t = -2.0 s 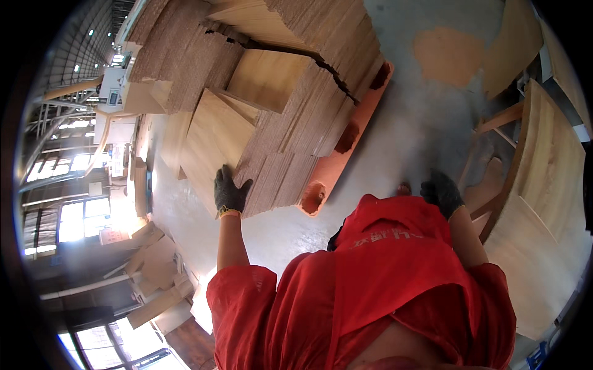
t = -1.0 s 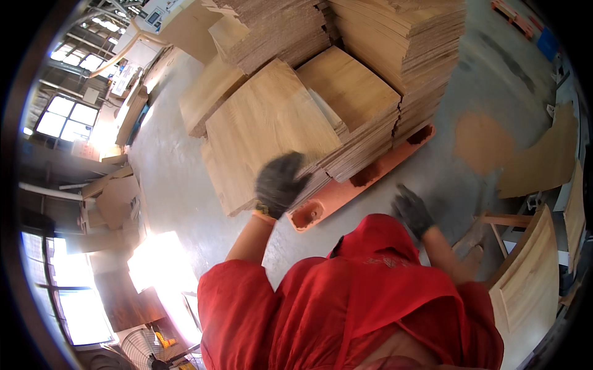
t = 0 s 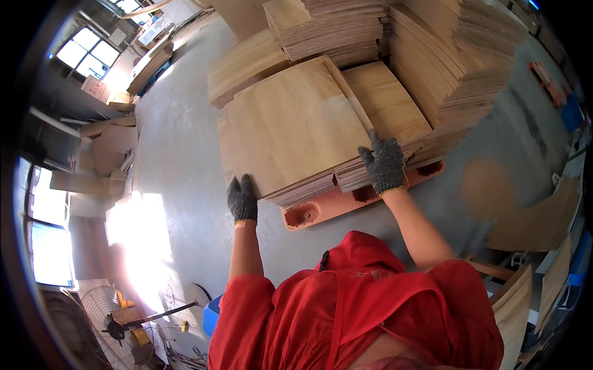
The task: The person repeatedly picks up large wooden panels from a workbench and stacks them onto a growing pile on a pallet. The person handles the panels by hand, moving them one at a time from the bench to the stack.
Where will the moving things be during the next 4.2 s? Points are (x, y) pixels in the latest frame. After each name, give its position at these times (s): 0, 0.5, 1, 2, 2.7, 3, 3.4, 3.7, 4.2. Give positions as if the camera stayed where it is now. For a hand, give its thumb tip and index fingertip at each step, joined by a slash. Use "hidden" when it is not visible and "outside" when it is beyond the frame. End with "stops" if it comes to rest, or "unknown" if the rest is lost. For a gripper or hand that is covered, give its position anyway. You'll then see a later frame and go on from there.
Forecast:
light oak wooden panel: (295, 125) (298, 113) (280, 123) hidden hidden hidden hidden hidden hidden
light oak wooden panel: hidden hidden (557, 283) (543, 319) (521, 334) (533, 329) (533, 329) hidden hidden
bundle of light oak panels: hidden hidden hidden (568, 260) (568, 260) (561, 271) (552, 279) (521, 322) (514, 320)
left hand: (244, 178)/(240, 179) (255, 157)/(246, 158) (239, 164)/(235, 158) (424, 208)/(422, 194) (481, 235)/(484, 229) (474, 221)/(474, 213) (464, 214)/(462, 209) (492, 261)/(495, 254) (493, 291)/(489, 281)
right hand: (363, 150)/(374, 133) (369, 125)/(372, 111) (358, 159)/(372, 136) (510, 322)/(507, 317) (483, 342)/(473, 343) (543, 288)/(538, 285) (536, 299)/(530, 297) (483, 353)/(485, 342) (503, 351)/(503, 358)

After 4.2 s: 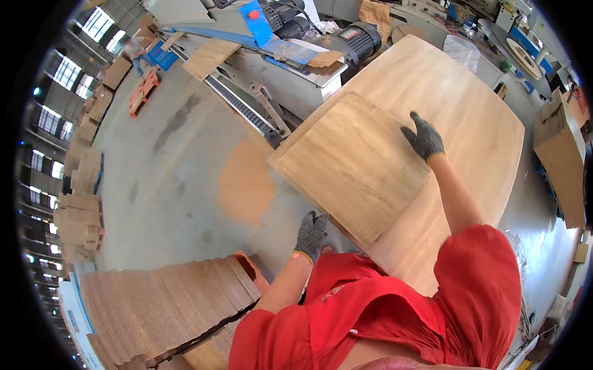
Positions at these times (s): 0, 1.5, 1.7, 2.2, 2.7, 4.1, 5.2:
bundle of light oak panels: (352, 166) (365, 195) (365, 195) (283, 242) outside outside outside
left hand: (323, 216)/(316, 214) (273, 217)/(277, 207) (293, 218)/(294, 210) (261, 291)/(260, 285) outside outside (307, 353)/(307, 352)
right hand: (406, 127)/(415, 113) (436, 194)/(441, 181) (438, 196)/(436, 198) (369, 193)/(370, 180) (240, 339)/(237, 330) outside (297, 198)/(292, 186)

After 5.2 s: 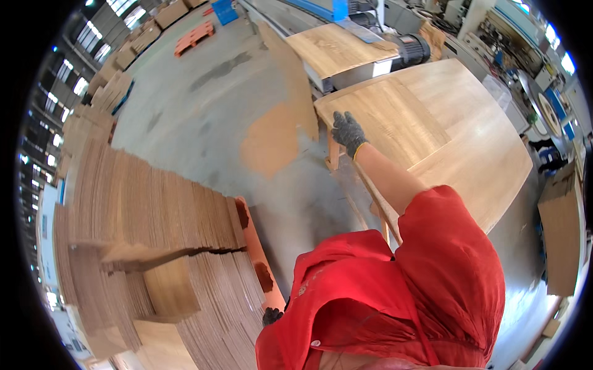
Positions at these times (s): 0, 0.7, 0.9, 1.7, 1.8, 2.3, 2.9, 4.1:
bundle of light oak panels: (338, 48) (333, 44) (331, 45) (378, 105) (381, 117) (376, 123) (363, 146) (277, 172)
left hand: (276, 304)/(275, 303) (281, 253)/(283, 255) (280, 247)/(282, 249) (275, 250)/(279, 255) (278, 235)/(282, 239) (333, 156)/(336, 160) (313, 174)/(309, 182) (258, 222)/(254, 221)
right hand: (334, 123)/(331, 116) (349, 63)/(349, 71) (349, 58)/(350, 64) (409, 147)/(399, 145) (409, 155)/(398, 156) (424, 115)/(436, 110) (406, 165)/(421, 156) (366, 139)/(365, 139)

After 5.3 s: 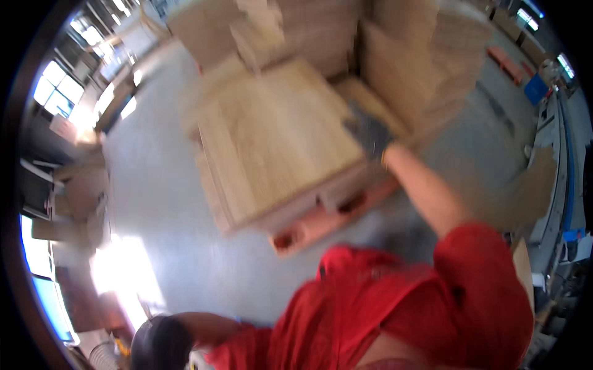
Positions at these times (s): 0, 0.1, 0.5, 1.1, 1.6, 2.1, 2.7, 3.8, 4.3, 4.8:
bundle of light oak panels: (278, 139) (277, 136) (275, 136) (277, 130) (281, 125) (265, 138) (289, 136) (306, 132) stops
left hand: (145, 238)/(100, 238) (95, 271)/(56, 263) (69, 323)/(56, 301) unknown
right hand: (343, 121)/(352, 101) (345, 119)/(353, 100) (345, 115)/(351, 98) (347, 109)/(351, 97) (356, 108)/(358, 101) (353, 111)/(354, 100) (344, 107)/(338, 97) (489, 270)/(496, 261) (482, 276)/(489, 267) (481, 276)/(488, 267)

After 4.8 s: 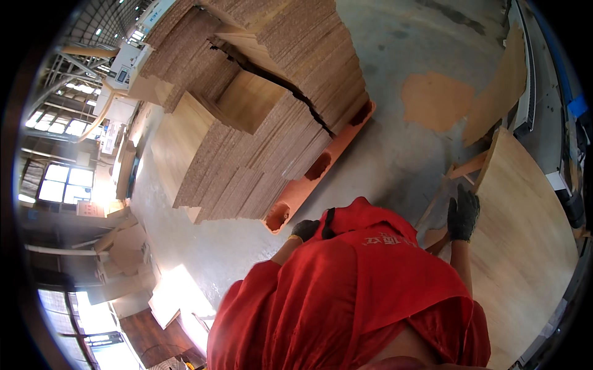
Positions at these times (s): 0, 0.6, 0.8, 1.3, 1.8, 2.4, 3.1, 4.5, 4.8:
left hand: (317, 229)/(316, 227) (321, 228)/(319, 225) (321, 228)/(319, 226) (321, 227)/(319, 226) (322, 227)/(322, 226) (322, 222)/(322, 220) (318, 226)/(317, 224) (323, 229)/(315, 232) (300, 216)/(296, 225)
right hand: (456, 200)/(462, 185) (456, 200)/(461, 186) (455, 200)/(462, 186) (456, 199)/(461, 186) (456, 199)/(461, 186) (452, 207)/(458, 195) (442, 201)/(449, 188) (468, 207)/(486, 197) (527, 195)/(526, 197)

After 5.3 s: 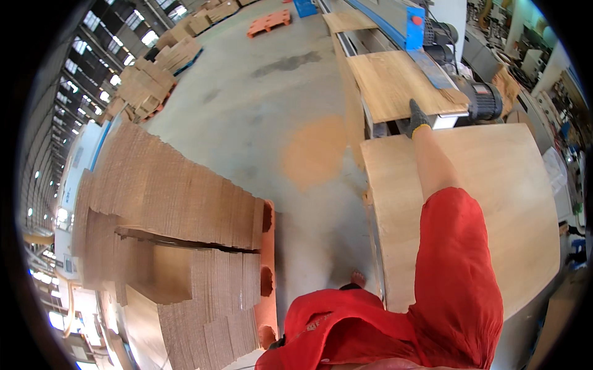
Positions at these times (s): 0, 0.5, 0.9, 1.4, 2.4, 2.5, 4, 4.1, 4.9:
light oak wooden panel: (398, 83) (412, 137) (296, 244) (162, 325) (146, 330) (145, 329) (182, 332) (182, 332) (191, 336)
thin edge banding strip: hidden hidden hidden hidden hidden hidden (178, 278) (166, 274) (270, 214)
left hand: (278, 322)/(282, 330) (270, 307)/(275, 315) (311, 261)/(315, 250) (199, 351)/(192, 347) (179, 360)/(165, 358) (180, 361)/(166, 358) (146, 290)/(146, 289) stops
right hand: (412, 100)/(411, 104) (426, 168)/(422, 161) (393, 245)/(385, 228) (212, 315)/(205, 303) (163, 347)/(161, 337) (157, 340)/(154, 329) (175, 285)/(172, 289) (166, 279)/(163, 287) (276, 235)/(274, 221)

